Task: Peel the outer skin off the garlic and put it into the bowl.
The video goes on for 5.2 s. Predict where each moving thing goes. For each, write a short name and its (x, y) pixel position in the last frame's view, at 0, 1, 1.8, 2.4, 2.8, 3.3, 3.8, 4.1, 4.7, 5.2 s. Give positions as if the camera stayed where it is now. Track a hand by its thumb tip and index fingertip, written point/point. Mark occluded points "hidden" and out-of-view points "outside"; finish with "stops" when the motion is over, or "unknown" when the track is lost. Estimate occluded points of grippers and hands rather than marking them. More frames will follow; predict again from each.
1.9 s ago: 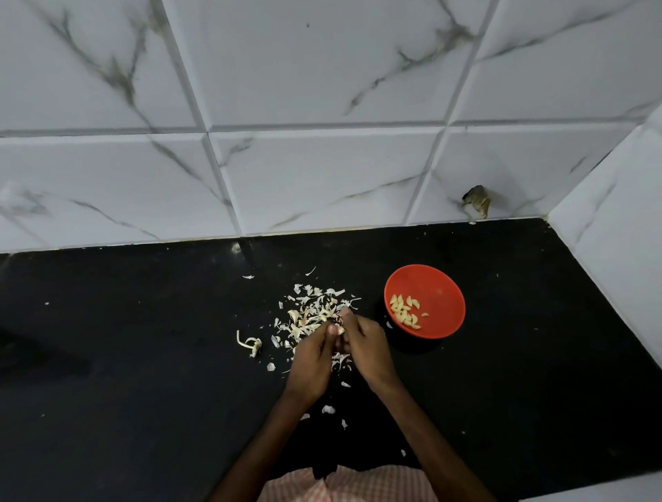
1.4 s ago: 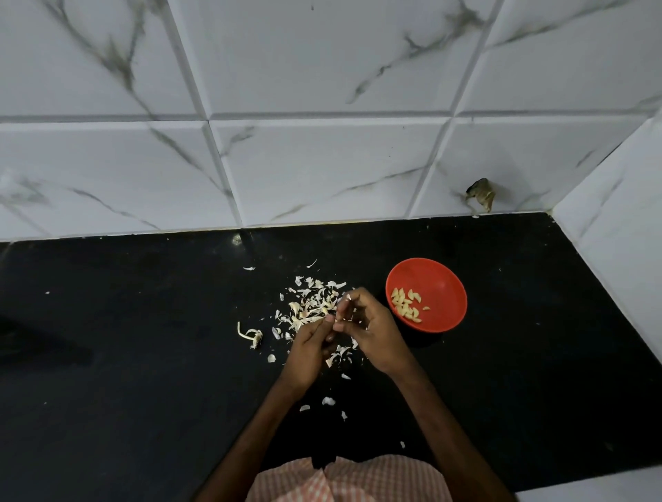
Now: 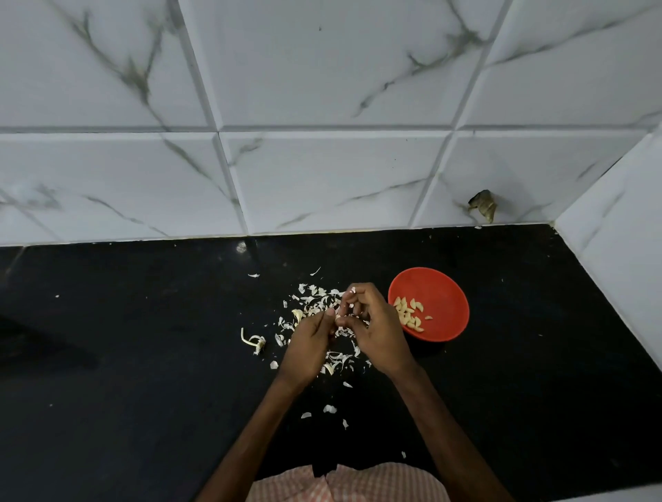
garlic clove: (336, 315) (336, 286) (330, 280) (325, 276) (320, 270) (330, 276) (326, 280) (324, 279) (321, 279) hidden
left hand: (328, 307)/(333, 337) (329, 280)/(337, 308) (332, 277)/(341, 294) (317, 268)/(336, 288) (310, 265)/(336, 284) (317, 266)/(334, 295) (321, 269)/(343, 298) (325, 271)/(335, 300) (318, 269)/(324, 303) (322, 268)/(333, 293)
right hand: (337, 315)/(343, 293) (339, 286)/(344, 264) (351, 290)/(335, 263) (328, 288)/(331, 270) (352, 272)/(352, 268) (347, 268)/(337, 271) (326, 279)/(333, 280) (335, 279)/(335, 301) (321, 280)/(325, 278) (334, 265)/(336, 283)

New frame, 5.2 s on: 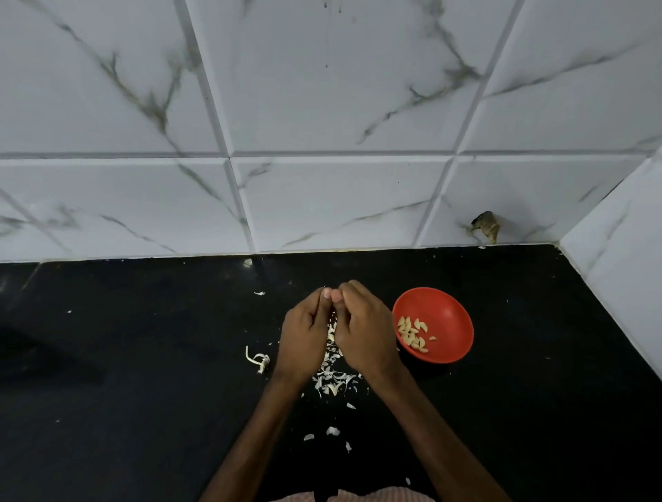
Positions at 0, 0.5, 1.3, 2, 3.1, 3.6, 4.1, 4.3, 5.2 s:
garlic clove: hidden hidden (328, 314) (329, 308) (331, 293) (319, 287) (328, 288) stops
left hand: (327, 290)/(337, 315) (324, 294)/(326, 339) (321, 295)/(320, 337) (324, 290)/(340, 318) (327, 298)/(340, 314) (315, 294)/(330, 313) (323, 294)/(340, 306) (322, 296)/(336, 305) (322, 292)/(320, 285)
right hand: (338, 287)/(340, 305) (327, 301)/(327, 317) (325, 314)/(333, 299) (330, 310)/(335, 304) (332, 292)/(333, 294) (344, 292)/(342, 289) (342, 299)/(351, 286) (343, 291)/(341, 299) (331, 291)/(335, 293)

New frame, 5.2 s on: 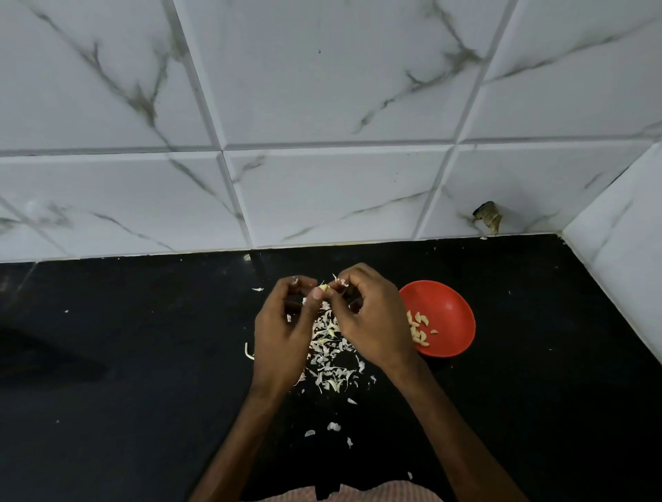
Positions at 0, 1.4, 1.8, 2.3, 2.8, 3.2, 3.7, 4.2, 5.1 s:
garlic clove: (323, 288) (323, 310) (315, 307) (306, 308) (358, 309) (417, 329) hidden hidden hidden
left hand: (319, 289)/(316, 281) (315, 302)/(324, 297) (309, 306)/(309, 287) (301, 312)/(302, 305) (356, 318)/(351, 300) (360, 319)/(363, 304) (316, 336)/(313, 332) (295, 326)/(292, 326) (304, 348)/(305, 345)
right hand: (328, 287)/(332, 290) (323, 295)/(325, 301) (342, 287)/(337, 280) (328, 325)/(337, 338) (358, 308)/(348, 307) (429, 313)/(408, 302) (357, 327)/(354, 317) (332, 347)/(317, 324) (336, 347)/(332, 338)

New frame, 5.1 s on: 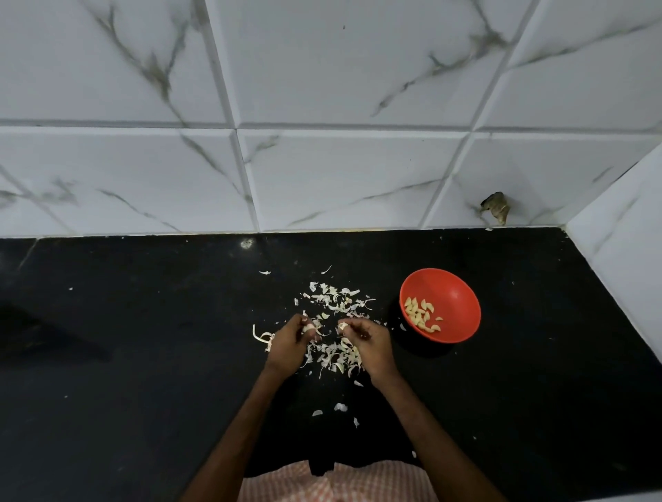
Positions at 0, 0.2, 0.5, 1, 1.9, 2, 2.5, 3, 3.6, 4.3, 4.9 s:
garlic clove: (342, 326) (342, 320) (338, 321) (335, 315) (332, 315) (332, 316) (332, 306) (325, 297) (325, 300) (320, 295) (200, 274)
left hand: (312, 331)/(313, 328) (324, 339)/(327, 327) (330, 316)/(333, 316) (337, 315)/(333, 315) (335, 320)/(331, 317) (336, 321)/(333, 320) (332, 306)/(333, 308) (331, 300)/(333, 296) (320, 293)/(326, 297) (315, 288)/(324, 287) (325, 290)/(335, 300)
right hand: (344, 330)/(341, 322) (343, 324)/(343, 321) (343, 326)/(343, 322) (343, 315)/(340, 309) (338, 309)/(334, 312) (339, 309)/(335, 313) (337, 302)/(336, 307) (331, 293)/(331, 297) (340, 294)/(337, 298) (330, 293)/(334, 287) (334, 287)/(340, 298)

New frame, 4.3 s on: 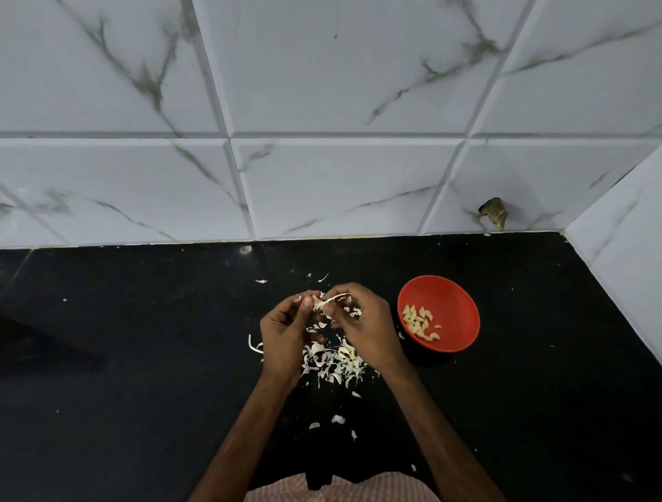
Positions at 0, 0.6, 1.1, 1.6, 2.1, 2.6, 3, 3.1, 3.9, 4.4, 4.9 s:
garlic clove: (318, 303) (195, 283) (50, 260) (50, 260) (50, 260) (50, 260) (50, 260) (50, 260) (50, 260) (50, 260) hidden
garlic clove: hidden hidden hidden hidden hidden (327, 333) (340, 322) (344, 325) (339, 327) (343, 330) (346, 334)
dry garlic stalk: (255, 349) (255, 349) (255, 349) (255, 349) (263, 348) (272, 348) (269, 363) stops
left hand: (310, 299)/(319, 297) (319, 301)/(330, 311) (318, 333)/(312, 333) (294, 334)/(303, 328) (290, 347)/(297, 339) (327, 332)/(326, 329) (326, 325)/(332, 325) (328, 325)/(336, 333) (337, 330)/(331, 337) (340, 338)/(338, 347) (342, 337)/(338, 344)
right hand: (325, 304)/(329, 298) (328, 298)/(335, 309) (333, 324)/(325, 318) (316, 326)/(309, 318) (317, 349)/(315, 335) (332, 332)/(328, 331) (341, 322)/(339, 322) (345, 325)/(345, 322) (343, 328)/(346, 331) (344, 341)/(343, 342) (351, 333)/(354, 346)

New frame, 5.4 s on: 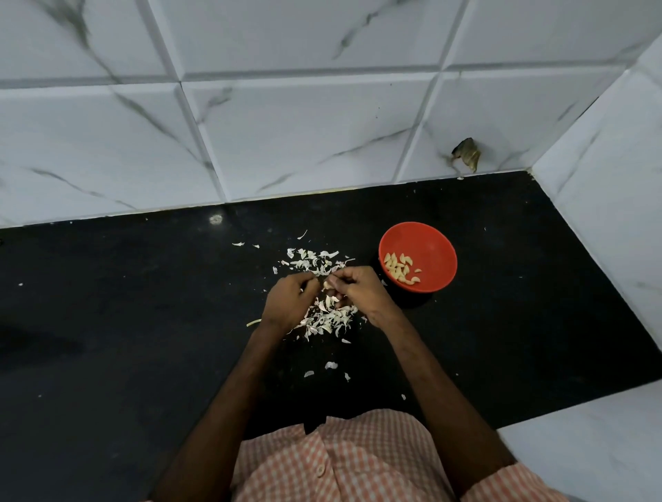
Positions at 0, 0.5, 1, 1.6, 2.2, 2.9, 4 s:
garlic clove: (327, 284) (324, 280) (331, 277) (326, 277) (325, 267) (326, 257) (322, 261)
left hand: (315, 280)/(313, 297) (324, 280)/(323, 298) (321, 282)/(325, 287) (330, 281)/(325, 291) (326, 272)/(324, 286) (323, 263)/(320, 274) (324, 263)/(325, 271)
right hand: (330, 281)/(325, 282) (331, 279)/(327, 279) (338, 276)/(331, 272) (328, 273)/(327, 282) (328, 263)/(330, 270) (329, 257)/(325, 264) (327, 263)/(327, 259)

